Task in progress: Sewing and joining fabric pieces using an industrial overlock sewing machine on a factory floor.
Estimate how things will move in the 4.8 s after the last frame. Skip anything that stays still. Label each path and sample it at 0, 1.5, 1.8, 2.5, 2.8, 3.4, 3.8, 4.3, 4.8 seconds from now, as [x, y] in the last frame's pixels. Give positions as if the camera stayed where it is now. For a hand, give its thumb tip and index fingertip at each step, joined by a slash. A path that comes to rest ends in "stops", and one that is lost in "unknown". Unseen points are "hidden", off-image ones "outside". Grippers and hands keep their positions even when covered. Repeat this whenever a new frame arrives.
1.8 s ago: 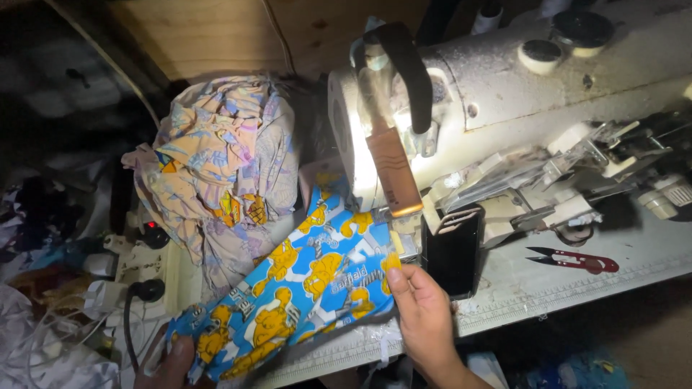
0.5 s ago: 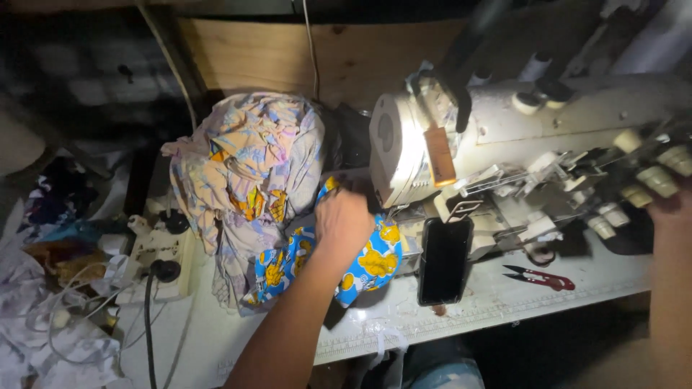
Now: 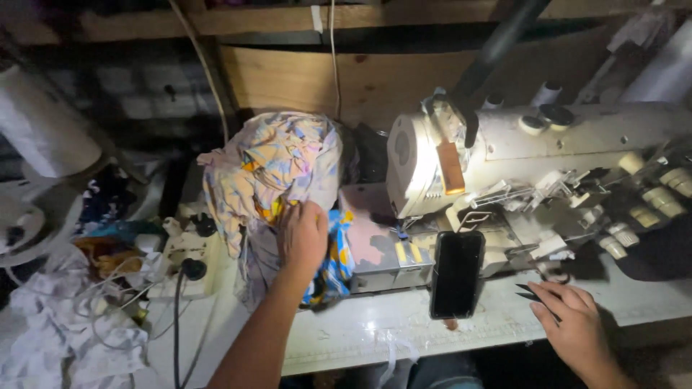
blue and yellow cartoon-print garment: [333, 257] [316, 275] [324, 285] [324, 290] [325, 289] [320, 291] [334, 317] [334, 319] outside
red thread snips: [543, 298] [379, 312] [402, 320] [388, 347] [396, 333] [390, 338] [513, 329] [533, 287] [533, 287]
left hand: [321, 212]/[318, 217] [362, 319]/[358, 290] [349, 317]/[345, 324] [368, 358]/[364, 349] [357, 346]/[349, 341] [362, 352]/[356, 345] outside [300, 250]/[293, 260] [341, 356]/[342, 360]
right hand: [534, 306]/[530, 283] [357, 316]/[360, 315] [393, 331]/[396, 305] [385, 353]/[392, 335] [391, 348]/[390, 325] [384, 349]/[382, 336] [503, 335]/[505, 319] [486, 324]/[493, 303] outside/[328, 359]

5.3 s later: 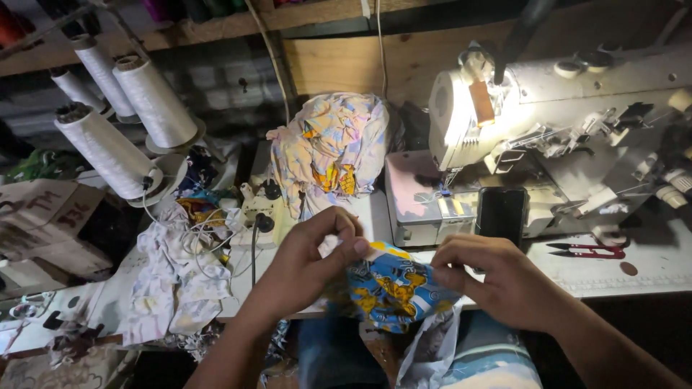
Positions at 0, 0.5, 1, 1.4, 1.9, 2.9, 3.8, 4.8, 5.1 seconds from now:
blue and yellow cartoon-print garment: [395, 286] [413, 309] [444, 349] [426, 318] [354, 259] [399, 253] [403, 248] [414, 245] [397, 269]
left hand: [365, 240]/[345, 250] [416, 348]/[367, 327] [427, 289]/[424, 296] [404, 288]/[406, 290] [364, 174]/[346, 155] [432, 184]/[429, 153] [414, 183]/[404, 147] [356, 288]/[374, 225] [352, 290]/[351, 245]
right hand: [436, 275]/[440, 279] [439, 290]/[445, 304] [450, 317]/[433, 307] [469, 308]/[471, 309] [401, 276]/[398, 280] [461, 274]/[458, 281] [452, 281]/[450, 279] [467, 263]/[456, 256] [456, 306]/[454, 296]

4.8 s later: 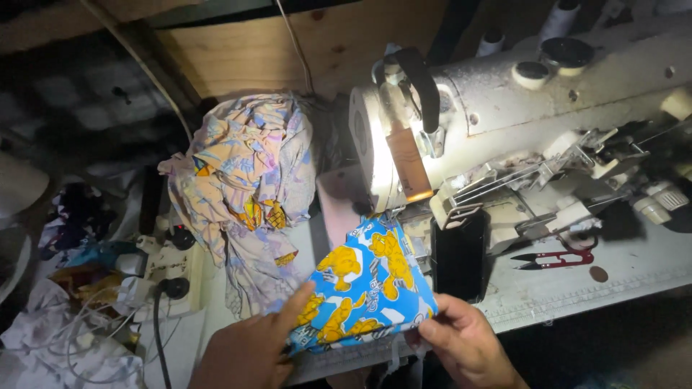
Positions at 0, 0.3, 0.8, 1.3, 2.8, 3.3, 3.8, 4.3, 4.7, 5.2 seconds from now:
blue and yellow cartoon-print garment: [362, 290] [350, 304] [332, 270] [341, 280] [356, 286] [353, 311] [354, 311] [347, 308] [333, 284] [336, 300]
left hand: [291, 376]/[308, 280] [291, 371]/[285, 304] [267, 311]/[269, 258] [276, 307]/[271, 306] unknown
right hand: [424, 327]/[410, 314] [420, 350]/[417, 334] [405, 288]/[403, 290] [413, 298]/[407, 294] [416, 282]/[406, 283] [426, 318]/[419, 317] [430, 341]/[422, 325] [425, 357]/[419, 336] [407, 295]/[404, 290] [405, 283]/[402, 285]

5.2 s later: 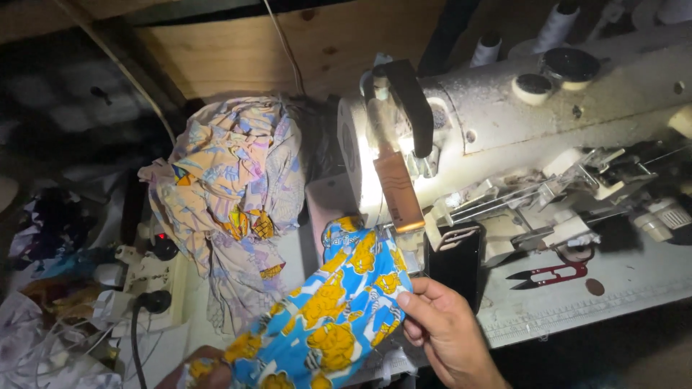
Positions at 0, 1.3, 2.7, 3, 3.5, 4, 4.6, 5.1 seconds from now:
blue and yellow cartoon-print garment: [324, 313] [342, 267] [293, 278] [279, 302] [269, 317] [270, 322] [276, 322] [271, 328]
red thread snips: [549, 274] [549, 274] [351, 267] [363, 290] [357, 332] [340, 352] [377, 348] [372, 344]
left hand: [237, 346]/[238, 349] [353, 213]/[350, 217] [304, 272]/[300, 285] [309, 314]/[301, 329] [337, 333]/[340, 328] [317, 327]/[325, 326] [320, 322]/[320, 325] [302, 332]/[326, 330]
right hand: [397, 296]/[393, 298] [685, 300]/[687, 311] [343, 279]/[349, 256] [337, 296]/[338, 303] [340, 346]/[353, 306] [340, 353]/[346, 334] [361, 336]/[357, 345] [363, 357]/[369, 329]

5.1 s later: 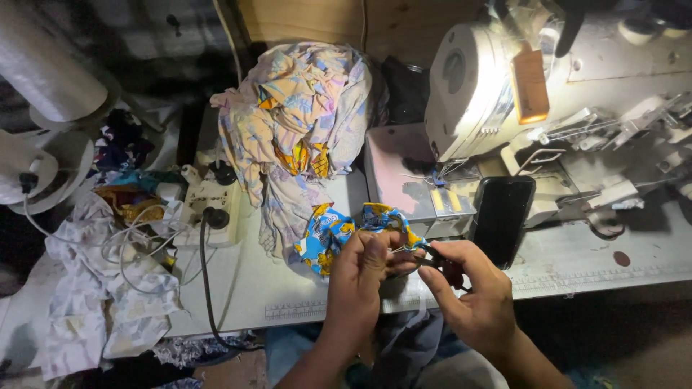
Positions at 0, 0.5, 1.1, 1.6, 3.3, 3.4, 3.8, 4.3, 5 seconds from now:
blue and yellow cartoon-print garment: [348, 236] [354, 235] [356, 243] [351, 245] [547, 327] [515, 336] hidden hidden hidden
red thread snips: [438, 259] [425, 258] [428, 298] [449, 291] [579, 239] stops
pale pink patterned garment: hidden hidden hidden hidden hidden [279, 106] [292, 85] outside outside
left hand: [380, 238]/[395, 246] [392, 253]/[401, 251] [362, 265]/[341, 251] [383, 284]/[362, 258] [448, 303]/[453, 271] [415, 287]/[423, 260] [296, 114]/[277, 74] outside [345, 284]/[377, 286]
right hand: [426, 272]/[434, 248] [426, 270]/[432, 254] [411, 316]/[415, 278] [415, 288]/[411, 289] [581, 343]/[572, 316] [581, 351]/[571, 323] unknown

